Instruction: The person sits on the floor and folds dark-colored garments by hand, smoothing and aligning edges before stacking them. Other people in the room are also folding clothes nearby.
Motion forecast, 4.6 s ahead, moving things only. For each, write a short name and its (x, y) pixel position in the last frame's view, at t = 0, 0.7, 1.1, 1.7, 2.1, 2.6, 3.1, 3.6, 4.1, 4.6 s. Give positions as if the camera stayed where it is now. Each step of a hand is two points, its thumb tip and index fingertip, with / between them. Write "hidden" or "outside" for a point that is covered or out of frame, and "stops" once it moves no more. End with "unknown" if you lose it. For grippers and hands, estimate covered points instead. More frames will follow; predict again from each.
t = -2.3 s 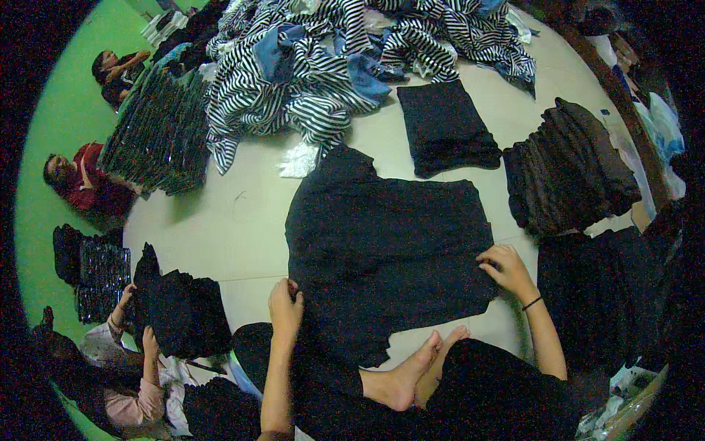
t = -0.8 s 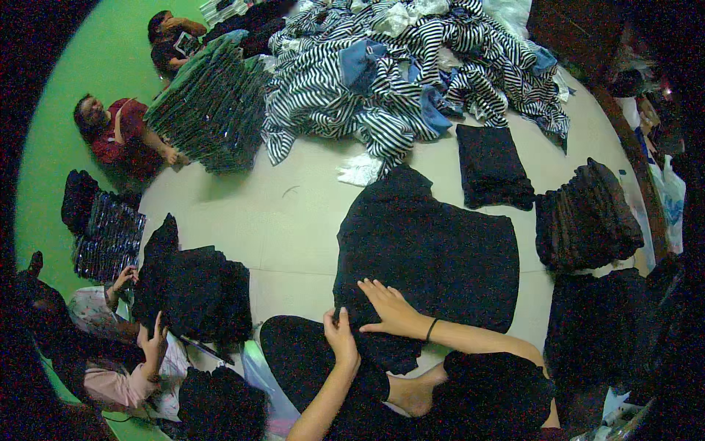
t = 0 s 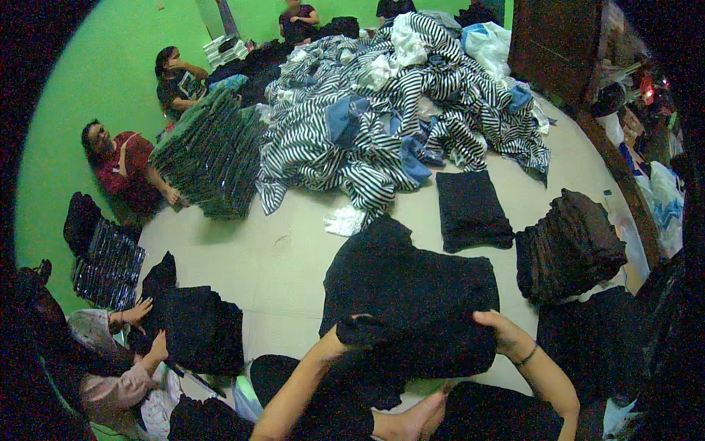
black T-shirt: (416, 344) (477, 159) (466, 209) (483, 208) (483, 166) (472, 204) stops
black T-shirt: (397, 276) (397, 276) (397, 276) (397, 276) (397, 276) (397, 276) (397, 276) (397, 276) (391, 317) (395, 312)
left hand: (374, 338)/(382, 324) (434, 179)/(447, 164) (435, 239)/(444, 223) (451, 172)/(451, 171) (453, 195)/(460, 182) (477, 292)/(489, 274) outside outside outside (419, 377)/(420, 366)
right hand: (466, 319)/(448, 311) (518, 180)/(515, 164) (501, 234)/(493, 221) (530, 183)/(528, 172) (525, 194)/(520, 178) (482, 265)/(477, 246) (434, 357)/(420, 344) (427, 373)/(416, 362) (422, 381)/(415, 364) (431, 372)/(427, 361)

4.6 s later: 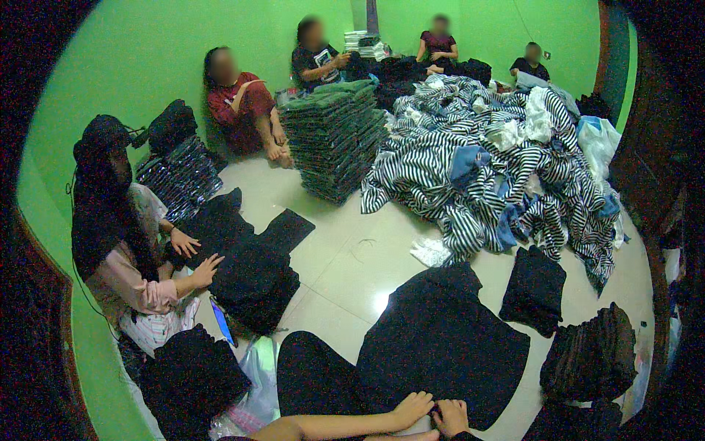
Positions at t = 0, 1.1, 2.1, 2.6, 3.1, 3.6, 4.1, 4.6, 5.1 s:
left hand: (421, 414)/(427, 405) (396, 410)/(406, 399) (384, 358)/(374, 346) (368, 366)/(356, 358) (404, 353)/(406, 348) (408, 361)/(416, 348) (404, 351)/(403, 343) (393, 351)/(386, 332) (400, 331)/(394, 325)
right hand: (435, 414)/(436, 403) (503, 399)/(501, 397) (501, 390)/(506, 390) (497, 398)/(501, 398) (470, 380)/(482, 363) (417, 366)/(420, 350) (419, 366)/(420, 353) (435, 388)/(447, 372) (495, 401)/(502, 398)

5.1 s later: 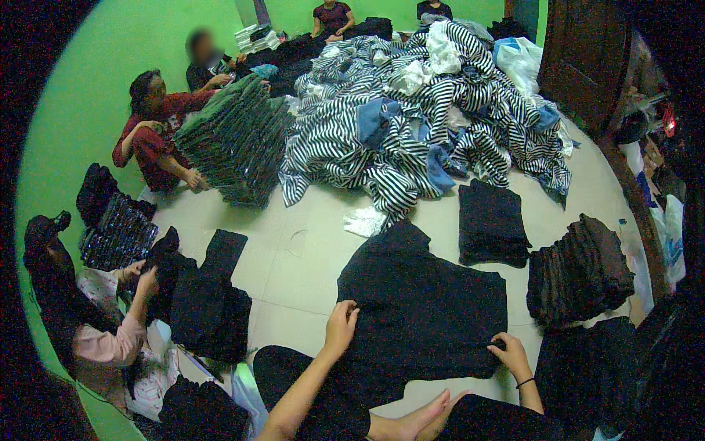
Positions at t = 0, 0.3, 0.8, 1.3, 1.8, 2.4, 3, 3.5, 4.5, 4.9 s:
black T-shirt: (421, 311) (418, 312) (418, 312) (421, 308) (422, 307) (421, 333) (415, 333) (416, 334) (419, 328) (400, 318)
left hand: (361, 312)/(354, 308) (346, 346)/(335, 342) (339, 343)/(333, 330) (370, 311)/(362, 287) (387, 238)/(380, 234) (358, 321)/(351, 316) (347, 299)/(349, 283) (343, 321)/(339, 318) (482, 365)/(490, 349) (434, 357)/(433, 343)
right hand: (489, 349)/(495, 343) (495, 349)/(500, 347) (495, 344)/(501, 331) (486, 325)/(492, 302) (496, 291)/(495, 282) (507, 329)/(502, 324) (488, 339)/(489, 323) (497, 336)/(498, 332) (497, 320)/(502, 310) (448, 288)/(451, 278)

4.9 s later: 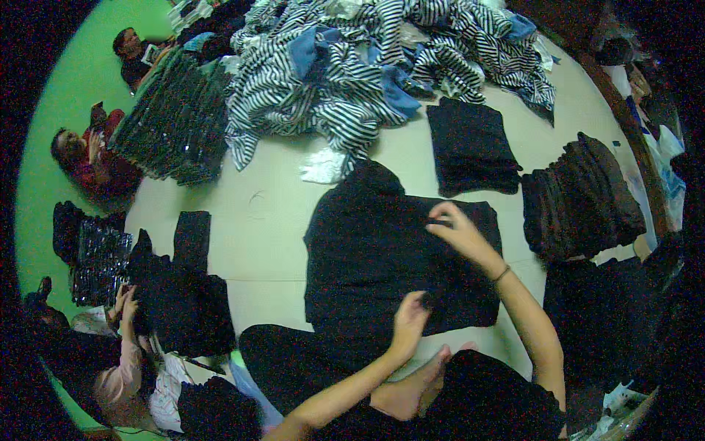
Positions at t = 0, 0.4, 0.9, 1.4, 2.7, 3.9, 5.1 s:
black T-shirt: (380, 271) (354, 289) (352, 289) (408, 294) (469, 137) stops
left hand: (427, 310)/(423, 294) (318, 321)/(313, 321) (337, 299)/(336, 292) (357, 285)/(367, 270) (450, 134)/(436, 132) (443, 167)/(425, 148) (365, 345)/(369, 332)
right hand: (429, 230)/(431, 217) (329, 290)/(323, 257) (338, 287)/(346, 265) (448, 262)/(437, 259) (495, 177)/(494, 157) (493, 191)/(489, 164) (485, 296)/(478, 289)

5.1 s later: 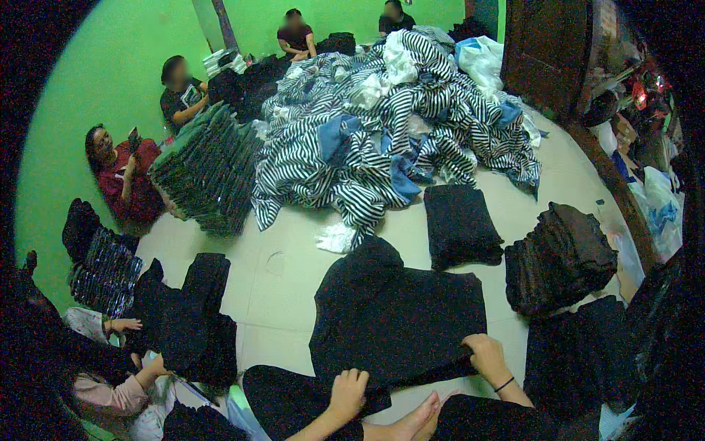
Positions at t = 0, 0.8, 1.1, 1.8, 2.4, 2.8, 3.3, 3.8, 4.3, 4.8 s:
black T-shirt: (397, 322) (398, 322) (400, 320) (399, 324) (400, 324) (406, 323) (408, 345) (401, 342) (368, 333) (365, 341)
left hand: (360, 391)/(365, 379) (328, 353)/(320, 352) (331, 346)/(324, 346) (320, 334)/(312, 332) (327, 291)/(322, 286) (357, 266)/(352, 262) (345, 338)/(345, 324) (467, 369)/(467, 354) (394, 361)/(385, 354) (333, 368)/(330, 366)
right hand: (470, 349)/(464, 343) (478, 334)/(484, 334) (479, 346)/(486, 344) (477, 298)/(479, 292) (475, 300)/(478, 295) (477, 302)/(477, 296) (484, 334)/(479, 328) (476, 324)/(480, 314) (409, 302)/(418, 292) (351, 379)/(349, 343)

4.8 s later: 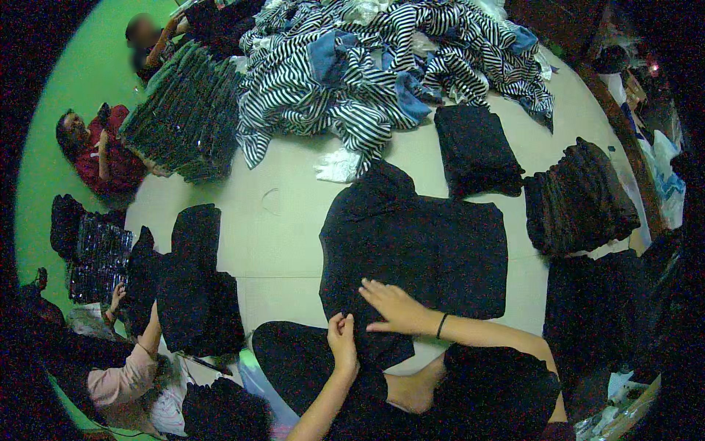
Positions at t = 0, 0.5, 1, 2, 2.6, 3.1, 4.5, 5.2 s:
black T-shirt: (380, 281) (378, 280) (461, 212) (478, 144) stops
black T-shirt: hidden hidden (404, 279) (404, 279) (405, 259) (406, 260) (406, 264) (407, 272)
left hand: (349, 317)/(344, 314) (377, 302)/(368, 291) (426, 196)/(426, 180) (445, 201)/(451, 178) (418, 321)/(418, 318) (380, 330)/(382, 315) (340, 262)/(332, 249) (333, 244)/(330, 242)
right hand: (370, 328)/(364, 287) (393, 282)/(389, 271) (509, 199)/(500, 187) (508, 191)/(499, 168) (432, 324)/(429, 303) (500, 293)/(490, 279) (490, 253)/(494, 240) (504, 262)/(499, 254)

